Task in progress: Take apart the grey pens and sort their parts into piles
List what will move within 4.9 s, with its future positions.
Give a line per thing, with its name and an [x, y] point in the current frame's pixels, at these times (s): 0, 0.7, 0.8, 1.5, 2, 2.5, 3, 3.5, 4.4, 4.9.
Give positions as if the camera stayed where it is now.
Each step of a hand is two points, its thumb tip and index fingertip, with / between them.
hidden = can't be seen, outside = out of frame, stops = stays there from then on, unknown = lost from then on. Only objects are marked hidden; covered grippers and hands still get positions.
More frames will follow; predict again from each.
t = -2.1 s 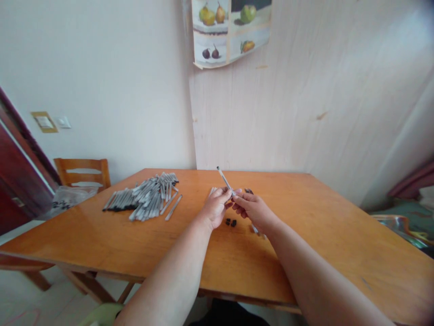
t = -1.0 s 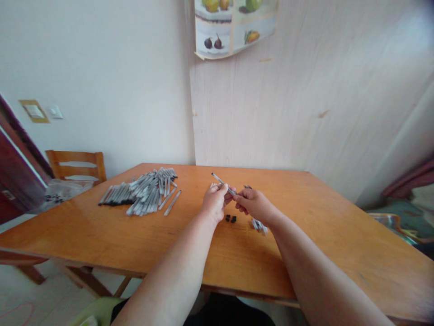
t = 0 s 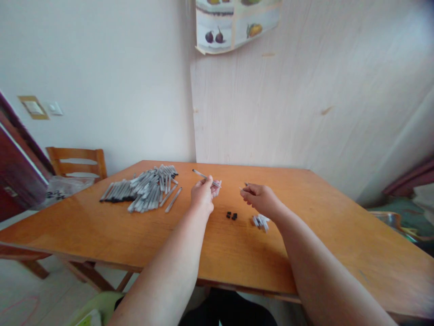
grey pen barrel: [205, 177] [212, 178] [212, 178] [226, 184] [234, 186] [224, 182] stops
translucent grey pen cap: [243, 192] [254, 213] [253, 214] [256, 216] [256, 216] hidden hidden hidden hidden hidden
black pen end plug: [193, 170] [204, 166] [204, 166] [235, 177] [245, 187] [237, 190] stops
left hand: [211, 176]/[210, 180] [220, 179]/[218, 183] [220, 180]/[218, 183] [228, 189]/[228, 188] [228, 189]/[228, 179] [231, 181]/[229, 185] stops
right hand: [242, 194]/[244, 200] [254, 210]/[250, 214] [253, 209]/[247, 211] [246, 185]/[246, 196] [245, 185]/[247, 194] [236, 189]/[240, 198] [237, 192]/[239, 198] stops

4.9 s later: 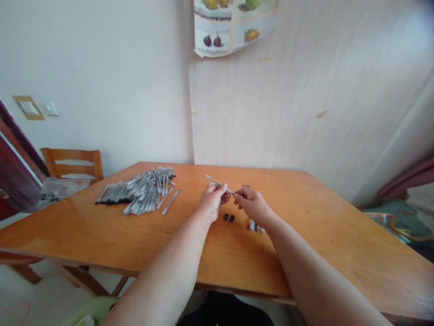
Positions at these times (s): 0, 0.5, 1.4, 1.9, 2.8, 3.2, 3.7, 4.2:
grey pen barrel: [219, 185] [219, 185] [209, 185] [209, 185] [217, 187] [193, 184] [194, 184] [197, 181]
black pen end plug: [233, 194] [233, 195] [232, 203] [231, 214] stops
black ink refill: hidden hidden hidden hidden [229, 197] [229, 191] [253, 187] [252, 192]
left hand: [228, 184]/[226, 189] [228, 184]/[225, 189] [216, 182]/[219, 185] [216, 182]/[218, 185] [226, 185]/[224, 189] [203, 180]/[204, 185] [204, 182]/[204, 186] [209, 185]/[206, 185]
right hand: [234, 195]/[236, 199] [233, 196]/[236, 197] [234, 204]/[234, 206] [232, 211]/[233, 215] [235, 198]/[235, 202] [244, 197]/[244, 201] [261, 194]/[261, 198] [259, 198]/[261, 200]

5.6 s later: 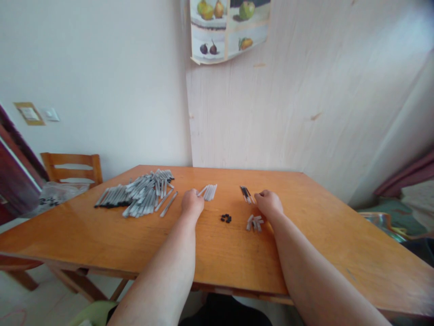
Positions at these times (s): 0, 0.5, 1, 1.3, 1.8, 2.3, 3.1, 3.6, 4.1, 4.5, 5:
grey pen barrel: [169, 204] [169, 204] [169, 204] [169, 204] [172, 212] [186, 204] [210, 191] [218, 188] [216, 188] [195, 184] [203, 183]
translucent grey pen cap: [163, 214] [163, 214] [163, 214] [163, 214] hidden hidden [216, 203] [229, 199] [228, 199] [237, 197] [246, 216]
black pen end plug: hidden hidden hidden hidden hidden hidden [198, 178] [204, 177] [201, 178] [182, 178] [194, 172]
left hand: [198, 197]/[199, 195] [200, 197]/[201, 194] [199, 195]/[200, 191] [194, 193]/[190, 190] [191, 199]/[187, 195] [190, 202]/[188, 199] [204, 182]/[203, 184] [220, 187]/[220, 185] [220, 183]/[220, 188] [201, 178]/[200, 185] [209, 181]/[208, 187]
right hand: [257, 195]/[257, 200] [256, 195]/[256, 201] [255, 193]/[255, 200] [255, 192]/[256, 199] [253, 191]/[254, 198] [254, 191]/[254, 199] [227, 199]/[228, 208] [226, 200]/[229, 207] [226, 199]/[229, 206] [234, 199]/[236, 205] [249, 212]/[243, 215]

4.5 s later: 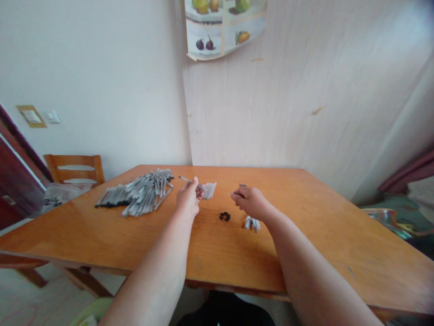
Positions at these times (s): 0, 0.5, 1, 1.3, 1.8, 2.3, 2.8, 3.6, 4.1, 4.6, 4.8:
grey pen barrel: [191, 183] [199, 182] [203, 182] [204, 183] [217, 191] [223, 187] [216, 185] [214, 184] stops
translucent grey pen cap: [233, 195] [243, 214] hidden hidden hidden hidden hidden hidden hidden hidden hidden
black pen end plug: [180, 177] [191, 171] [202, 173] [205, 174] [228, 191] [234, 191] [229, 193] stops
left hand: [198, 176]/[198, 184] [207, 179]/[206, 185] [213, 182]/[211, 184] [214, 183]/[213, 184] [221, 194]/[222, 187] [220, 190]/[216, 178] [221, 185]/[221, 186] [221, 184]/[219, 188] stops
right hand: [232, 197]/[235, 203] [247, 210]/[242, 213] [244, 212]/[234, 213] [246, 212]/[239, 214] [235, 186]/[233, 199] [235, 191]/[235, 197] [227, 193]/[231, 199] [228, 194]/[229, 198] [228, 195]/[230, 197] [229, 192]/[230, 200] [228, 196]/[229, 198]

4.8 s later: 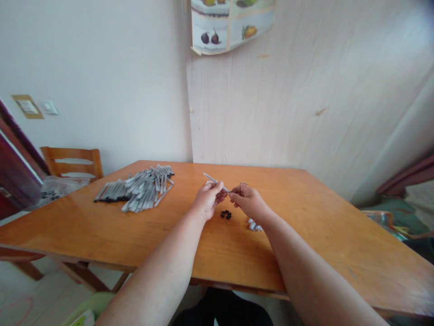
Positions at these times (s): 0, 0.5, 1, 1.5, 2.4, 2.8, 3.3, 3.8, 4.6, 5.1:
grey pen barrel: [216, 183] [216, 183] [215, 184] [210, 185] [211, 186] [214, 187] [184, 183] [192, 181] [201, 178] [204, 186]
black pen end plug: [230, 193] [230, 193] [229, 195] [230, 197] [227, 212] [227, 212] [227, 212] hidden hidden hidden
black ink refill: hidden hidden hidden hidden hidden [227, 196] [226, 189] [252, 188] stops
left hand: [224, 182]/[221, 187] [224, 183]/[221, 188] [224, 182]/[222, 189] [217, 180]/[218, 185] [218, 182]/[218, 186] [222, 184]/[222, 188] [192, 178]/[195, 182] [201, 181]/[200, 184] [203, 191]/[201, 187] [202, 192]/[203, 192]
right hand: [230, 194]/[232, 196] [230, 193]/[232, 198] [231, 197]/[232, 199] [232, 199]/[232, 201] [233, 199]/[233, 204] [232, 197]/[232, 200] [242, 195]/[243, 198] [259, 193]/[258, 196] [256, 193]/[257, 199] [256, 192]/[256, 199]

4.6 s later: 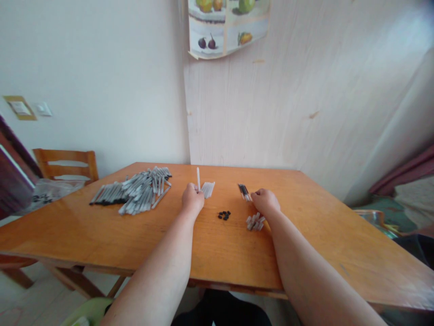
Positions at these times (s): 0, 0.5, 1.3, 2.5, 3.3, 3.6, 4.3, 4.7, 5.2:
grey pen barrel: [199, 180] [202, 187] [203, 188] [201, 190] [201, 190] [201, 190] [201, 190] [201, 190] hidden
grey pen: [161, 197] [161, 197] [161, 197] [161, 197] [161, 200] [162, 208] [211, 210] [212, 222] [207, 229]
left hand: [201, 193]/[199, 189] [200, 193]/[200, 194] [201, 190]/[199, 191] [158, 204]/[157, 203] [158, 209]/[158, 206] [157, 214]/[155, 214] [212, 234]/[211, 229] [213, 233]/[216, 232] [212, 228]/[213, 226]
right hand: [253, 194]/[254, 200] [253, 194]/[253, 200] [254, 190]/[254, 196] [266, 204]/[266, 214] [273, 228]/[272, 238] [282, 225]/[277, 235] [216, 238]/[213, 243] [219, 243]/[220, 250] [213, 249]/[211, 254]

